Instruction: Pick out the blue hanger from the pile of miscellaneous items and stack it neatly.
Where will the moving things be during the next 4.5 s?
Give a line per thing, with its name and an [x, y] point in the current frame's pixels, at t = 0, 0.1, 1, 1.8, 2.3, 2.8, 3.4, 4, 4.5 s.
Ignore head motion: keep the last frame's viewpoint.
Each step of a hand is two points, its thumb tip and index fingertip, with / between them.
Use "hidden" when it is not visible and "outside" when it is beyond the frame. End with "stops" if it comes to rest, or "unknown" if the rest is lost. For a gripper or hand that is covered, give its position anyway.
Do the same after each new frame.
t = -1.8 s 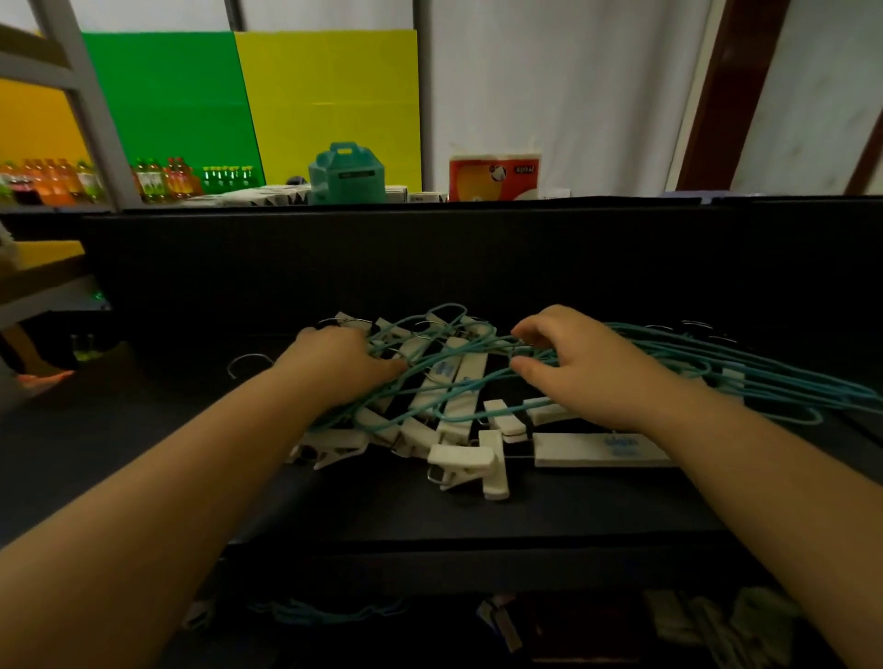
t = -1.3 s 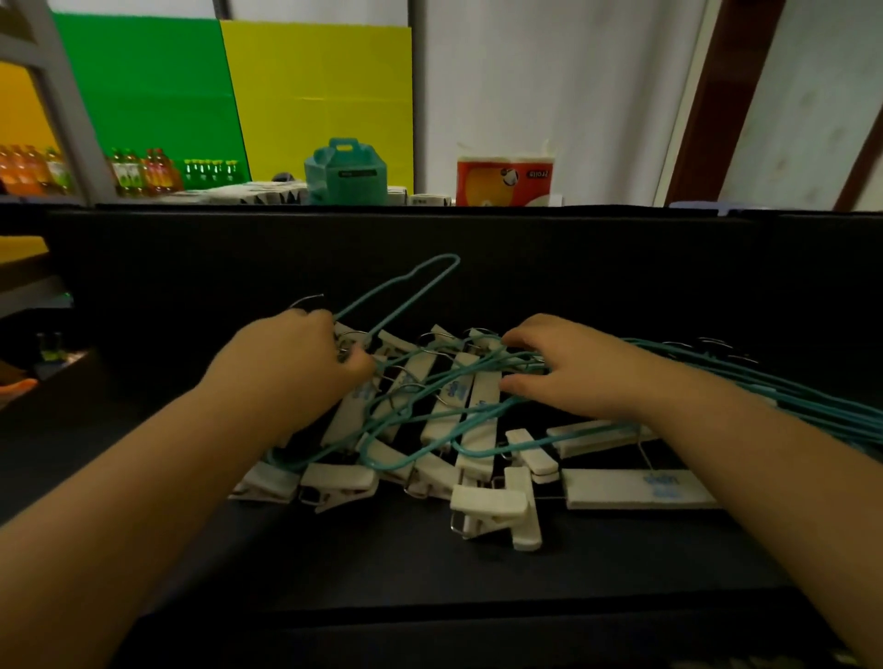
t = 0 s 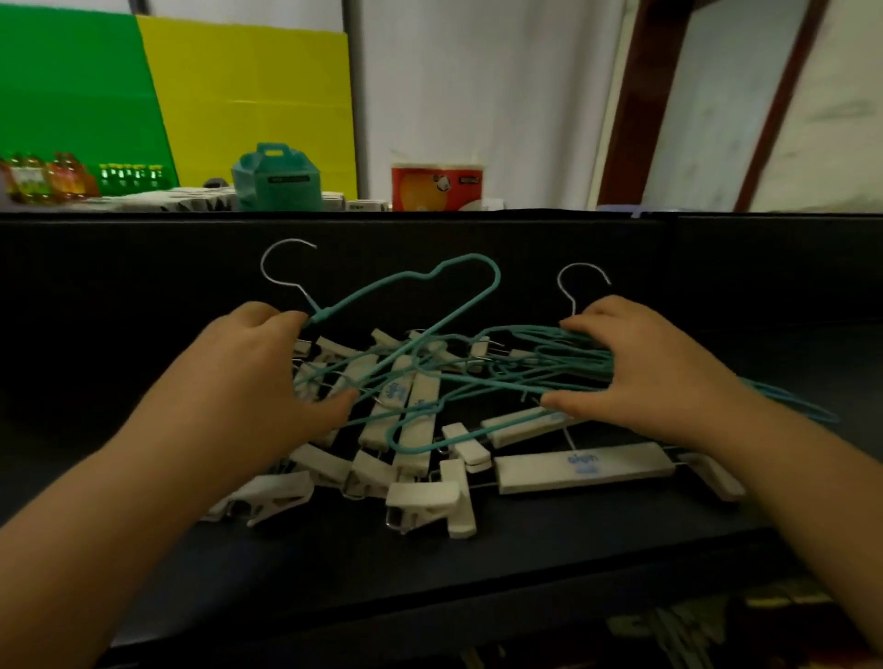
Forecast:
teal wire hanger: [335, 361] [375, 360] [834, 357] [841, 339] [820, 364] stops
teal wire hanger: [582, 370] [622, 371] outside outside outside [877, 348] [822, 362] stops
left hand: [361, 397]/[312, 305] [405, 397]/[357, 303] outside/[844, 306] outside/[845, 310] [879, 374]/[824, 337] [846, 373]/[778, 331] [851, 375]/[782, 331] [863, 383]/[789, 331] outside/[826, 412]
right hand: [541, 400]/[552, 314] [591, 403]/[607, 320] outside outside outside outside/[877, 320] [878, 373]/[826, 336] outside outside/[878, 375]

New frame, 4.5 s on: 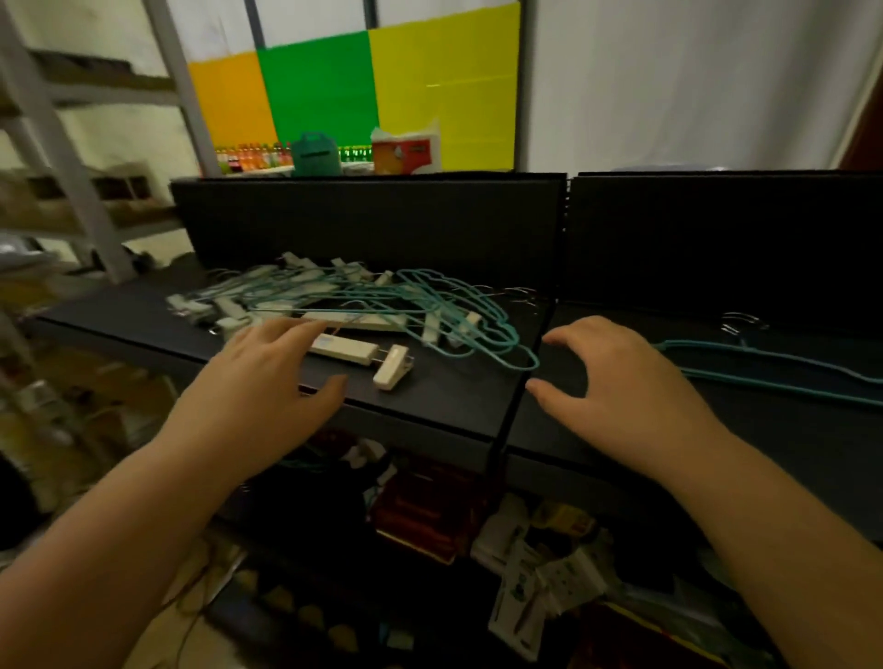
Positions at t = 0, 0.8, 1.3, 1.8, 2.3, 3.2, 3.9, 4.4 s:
teal wire hanger: hidden hidden [334, 293] [317, 268] [315, 268] [308, 277] [525, 294] [742, 335]
teal wire hanger: hidden hidden [445, 298] [460, 307] [465, 302] [503, 327] outside outside
left hand: [354, 373]/[332, 304] [275, 322]/[283, 273] [346, 315]/[366, 280] [318, 285]/[335, 249] [322, 288]/[341, 244] [319, 312]/[336, 243] [543, 340]/[537, 251] [758, 376]/[745, 301]
right hand: [524, 379]/[538, 329] [358, 325]/[385, 297] [411, 299]/[443, 271] [416, 307]/[466, 307] [417, 298]/[458, 294] [457, 344]/[520, 272] [817, 408]/outside outside

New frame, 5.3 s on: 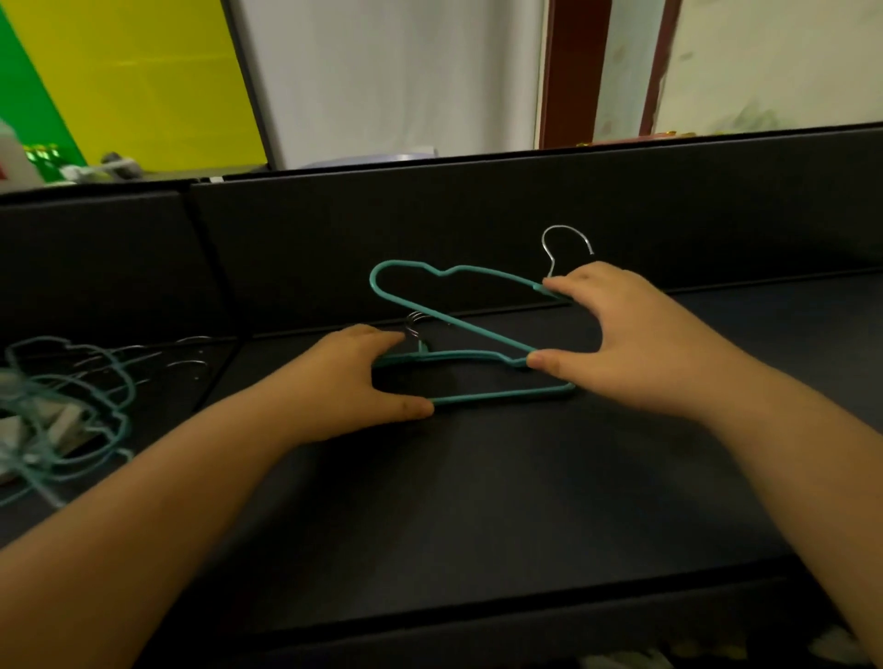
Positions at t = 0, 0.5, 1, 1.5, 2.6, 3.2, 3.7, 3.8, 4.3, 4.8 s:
teal wire hanger: [541, 323] [440, 365] [427, 373] stops
teal wire hanger: hidden hidden hidden hidden hidden outside outside outside [20, 405] outside
teal wire hanger: hidden hidden hidden hidden outside [76, 399] [27, 349] [33, 348] [32, 348] outside
left hand: [429, 404]/[410, 325] [261, 401]/[242, 343] [263, 401]/[242, 344] [141, 466]/[108, 389] outside outside outside/[5, 346] outside/[48, 372] outside/[70, 350] outside
right hand: [526, 355]/[536, 267] [426, 393]/[422, 323] [414, 405]/[412, 336] [346, 420]/[347, 347] outside [9, 404]/[81, 388] outside/[77, 323] outside/[84, 311] outside/[54, 319] outside

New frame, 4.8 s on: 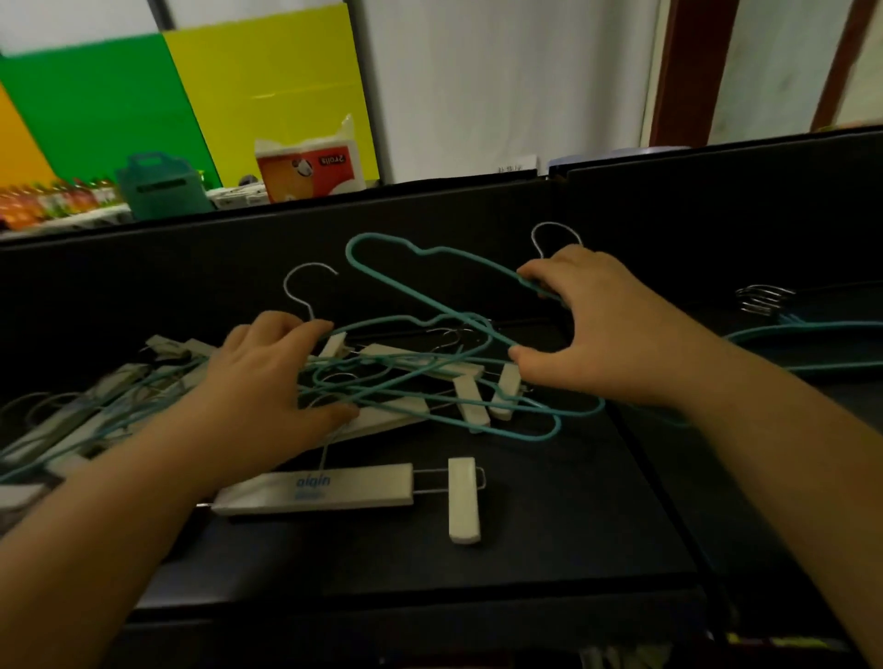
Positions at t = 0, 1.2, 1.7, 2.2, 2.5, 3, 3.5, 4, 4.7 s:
teal wire hanger: [331, 367] [738, 353] [790, 344] [775, 349] [775, 349] hidden hidden hidden hidden
teal wire hanger: [531, 320] outside outside outside [799, 327] [796, 340] stops
teal wire hanger: hidden hidden hidden hidden hidden hidden hidden [523, 409] [439, 382]
left hand: [360, 402]/[331, 307] [856, 399]/[779, 288] outside/[837, 296] [823, 356]/[736, 300] [763, 373]/[667, 320] [729, 377]/[654, 309] [644, 410]/[583, 332] [428, 580]/[358, 463] [248, 416]/[236, 340]
right hand: [504, 350]/[513, 259] outside outside outside outside/[832, 279] outside/[839, 294] [834, 373]/[805, 310] [642, 487]/[605, 406] [408, 399]/[450, 334]

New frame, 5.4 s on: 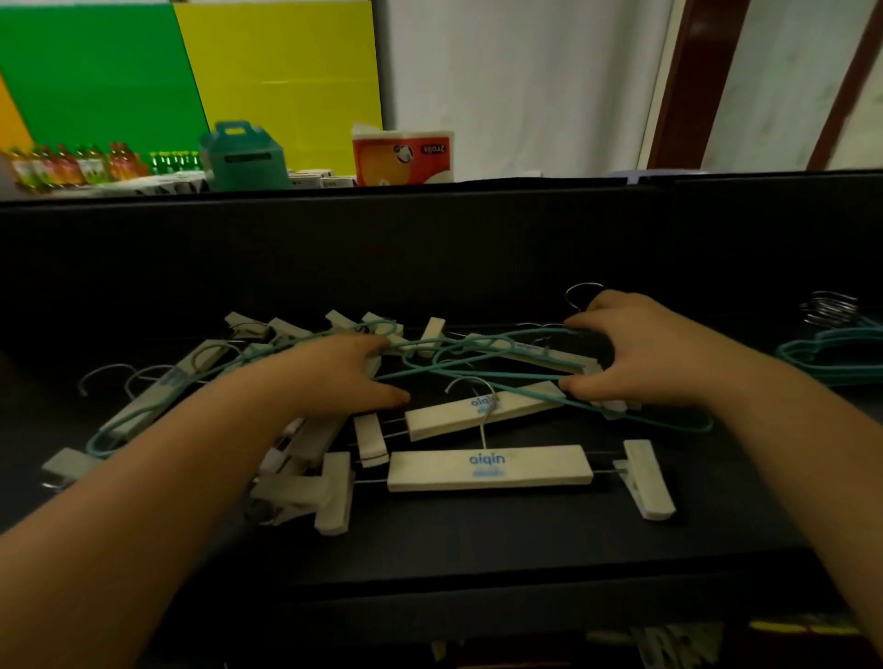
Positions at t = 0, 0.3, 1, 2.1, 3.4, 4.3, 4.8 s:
teal wire hanger: [366, 367] [366, 362] [359, 366] [272, 364] outside outside outside
teal wire hanger: [579, 359] [574, 364] [593, 353] [537, 344] outside outside outside
left hand: [409, 389]/[387, 329] [401, 383]/[376, 319] [396, 394]/[372, 328] [314, 382]/[288, 324] outside outside outside
right hand: [555, 382]/[561, 307] [549, 389]/[558, 324] [560, 375]/[580, 318] [501, 364]/[528, 294] outside outside outside

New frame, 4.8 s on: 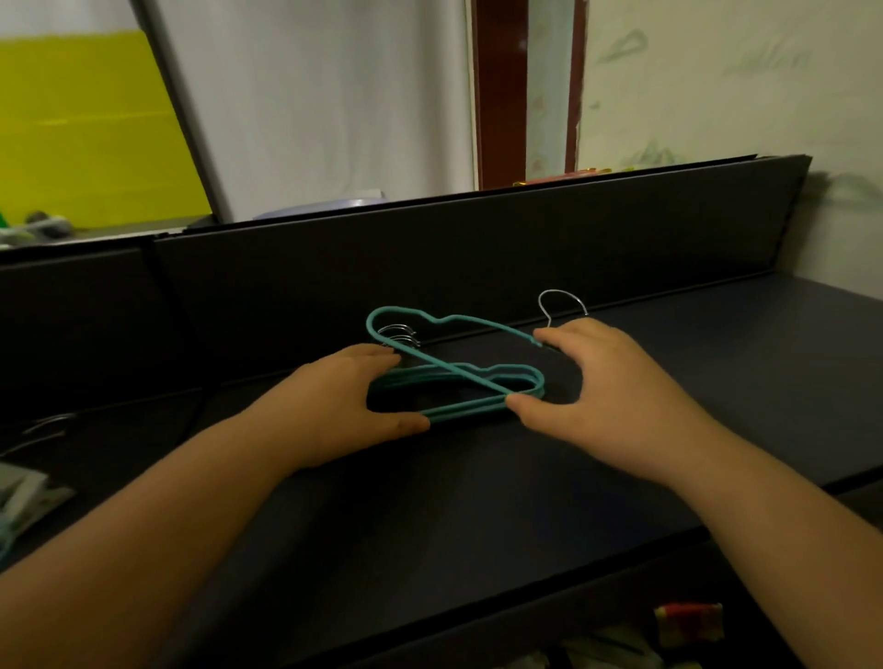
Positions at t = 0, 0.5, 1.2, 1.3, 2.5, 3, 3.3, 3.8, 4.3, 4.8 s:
teal wire hanger: [411, 389] [388, 406] hidden hidden hidden hidden hidden hidden hidden hidden
teal wire hanger: [527, 370] [411, 374] [402, 391] stops
left hand: [427, 419]/[409, 345] [222, 447]/[219, 403] [184, 480]/[166, 411] [153, 503]/[128, 427] outside outside outside outside outside outside
right hand: [508, 399]/[524, 314] [392, 405]/[387, 345] [382, 444]/[374, 360] [356, 468]/[353, 382] outside outside outside outside outside outside

